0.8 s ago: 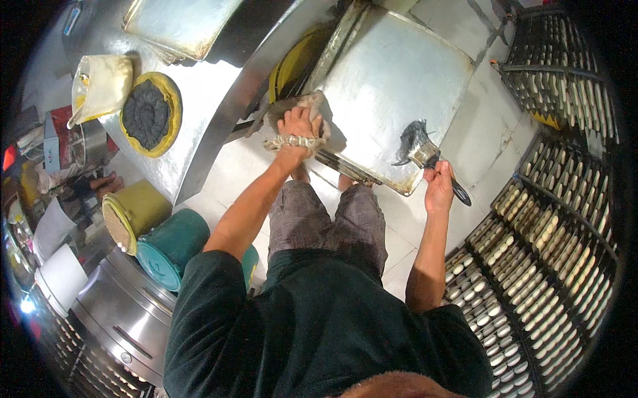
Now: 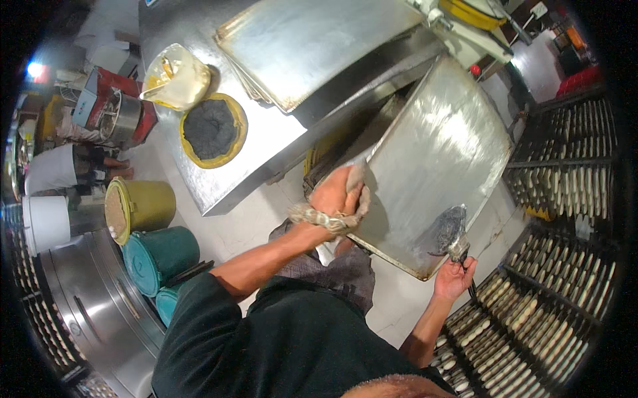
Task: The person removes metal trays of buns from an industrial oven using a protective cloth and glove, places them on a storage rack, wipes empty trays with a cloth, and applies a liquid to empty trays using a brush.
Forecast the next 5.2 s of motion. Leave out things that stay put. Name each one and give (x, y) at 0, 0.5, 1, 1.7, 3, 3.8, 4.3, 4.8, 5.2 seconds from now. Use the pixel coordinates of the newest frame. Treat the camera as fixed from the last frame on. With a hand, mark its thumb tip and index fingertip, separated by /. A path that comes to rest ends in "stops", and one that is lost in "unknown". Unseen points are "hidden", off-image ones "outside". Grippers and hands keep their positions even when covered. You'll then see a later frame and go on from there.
metal baking tray: (434, 167) (307, 36) (306, 69) stops
metal baking tray: hidden (386, 178) (386, 178) (386, 178) (386, 178) (386, 178) (386, 178) (402, 183) (400, 179)
black-handled brush: (458, 249) (353, 85) (213, 20) hidden (433, 146) (453, 172) (432, 230) (431, 243) (426, 245)
brown protective cloth: (347, 204) (248, 65) (208, 157) (255, 199) (319, 179) (315, 179) (312, 178) (321, 191) (324, 192)
left hand: (357, 176)/(350, 167) (255, 67)/(253, 43) (187, 150)/(211, 150) (248, 199)/(259, 200) (330, 179)/(327, 165) (325, 178)/(322, 164) (324, 179)/(325, 162) (333, 180)/(329, 176) (339, 178)/(335, 178)
right hand: (474, 262)/(468, 262) (381, 88)/(371, 94) (219, 10)/(221, 25) unknown

